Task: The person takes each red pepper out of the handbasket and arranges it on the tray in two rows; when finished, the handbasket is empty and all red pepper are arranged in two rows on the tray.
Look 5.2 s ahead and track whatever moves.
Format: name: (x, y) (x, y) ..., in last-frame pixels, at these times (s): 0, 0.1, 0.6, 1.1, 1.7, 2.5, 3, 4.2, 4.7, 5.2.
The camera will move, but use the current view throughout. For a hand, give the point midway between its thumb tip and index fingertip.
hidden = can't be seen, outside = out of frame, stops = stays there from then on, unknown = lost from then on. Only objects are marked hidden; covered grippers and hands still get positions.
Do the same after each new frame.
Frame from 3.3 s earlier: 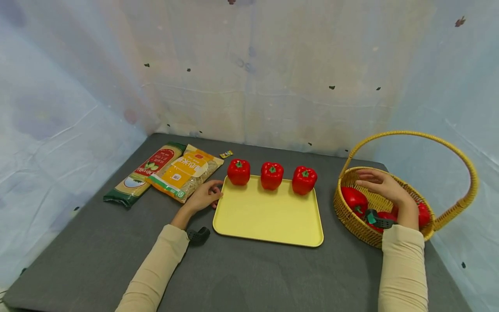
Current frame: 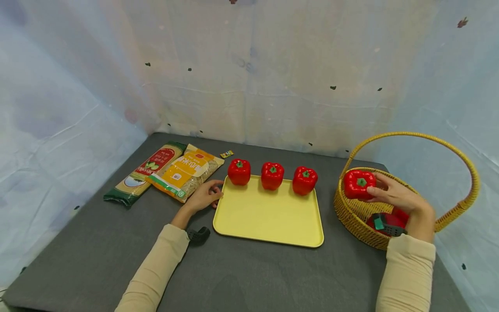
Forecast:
red bell pepper: (359, 185) (356, 183) (319, 180) (279, 184) (251, 188) (240, 194) (238, 195) (236, 195) stops
right hand: (363, 183) (360, 182) (320, 175) (281, 179) (253, 185) (241, 190) (240, 191) (239, 193) stops

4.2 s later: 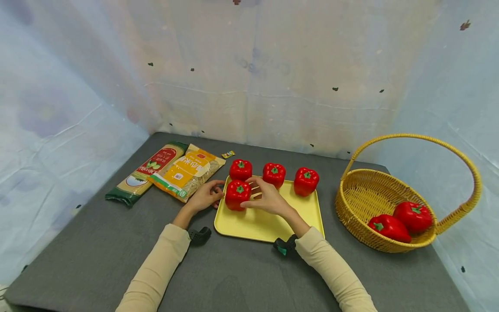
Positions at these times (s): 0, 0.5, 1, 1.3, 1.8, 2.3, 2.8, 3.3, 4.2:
right hand: (240, 194) (239, 194) (238, 194) (239, 193) (251, 188) (295, 177) (350, 169) (383, 168) (409, 175)

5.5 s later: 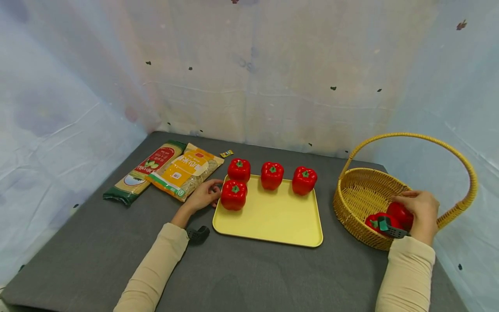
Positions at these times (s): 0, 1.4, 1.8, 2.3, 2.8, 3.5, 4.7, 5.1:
red bell pepper: (402, 214) (399, 198) (393, 187) (380, 179) (351, 173) (301, 175) (272, 195) (271, 196)
right hand: (398, 197) (396, 191) (394, 178) (378, 171) (349, 167) (296, 171) (267, 193) (265, 195)

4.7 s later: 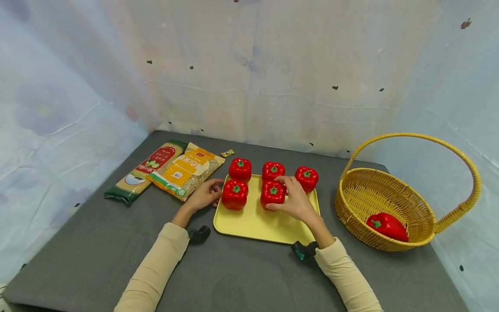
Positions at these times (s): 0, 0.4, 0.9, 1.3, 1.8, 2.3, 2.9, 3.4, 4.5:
right hand: (268, 193) (266, 195) (266, 195) (269, 193) (282, 188) (318, 182) (361, 187) (371, 194) (373, 215)

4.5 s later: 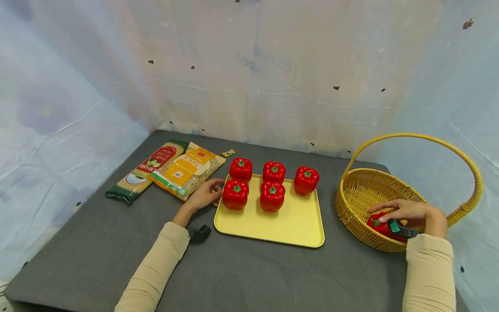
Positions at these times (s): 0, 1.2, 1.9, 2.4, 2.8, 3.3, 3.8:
red bell pepper: (387, 226) (378, 211) (359, 184) (333, 183) (320, 192) (312, 198) (310, 200)
right hand: (373, 216) (377, 200) (360, 178) (334, 180) (319, 189) (310, 195) (307, 198)

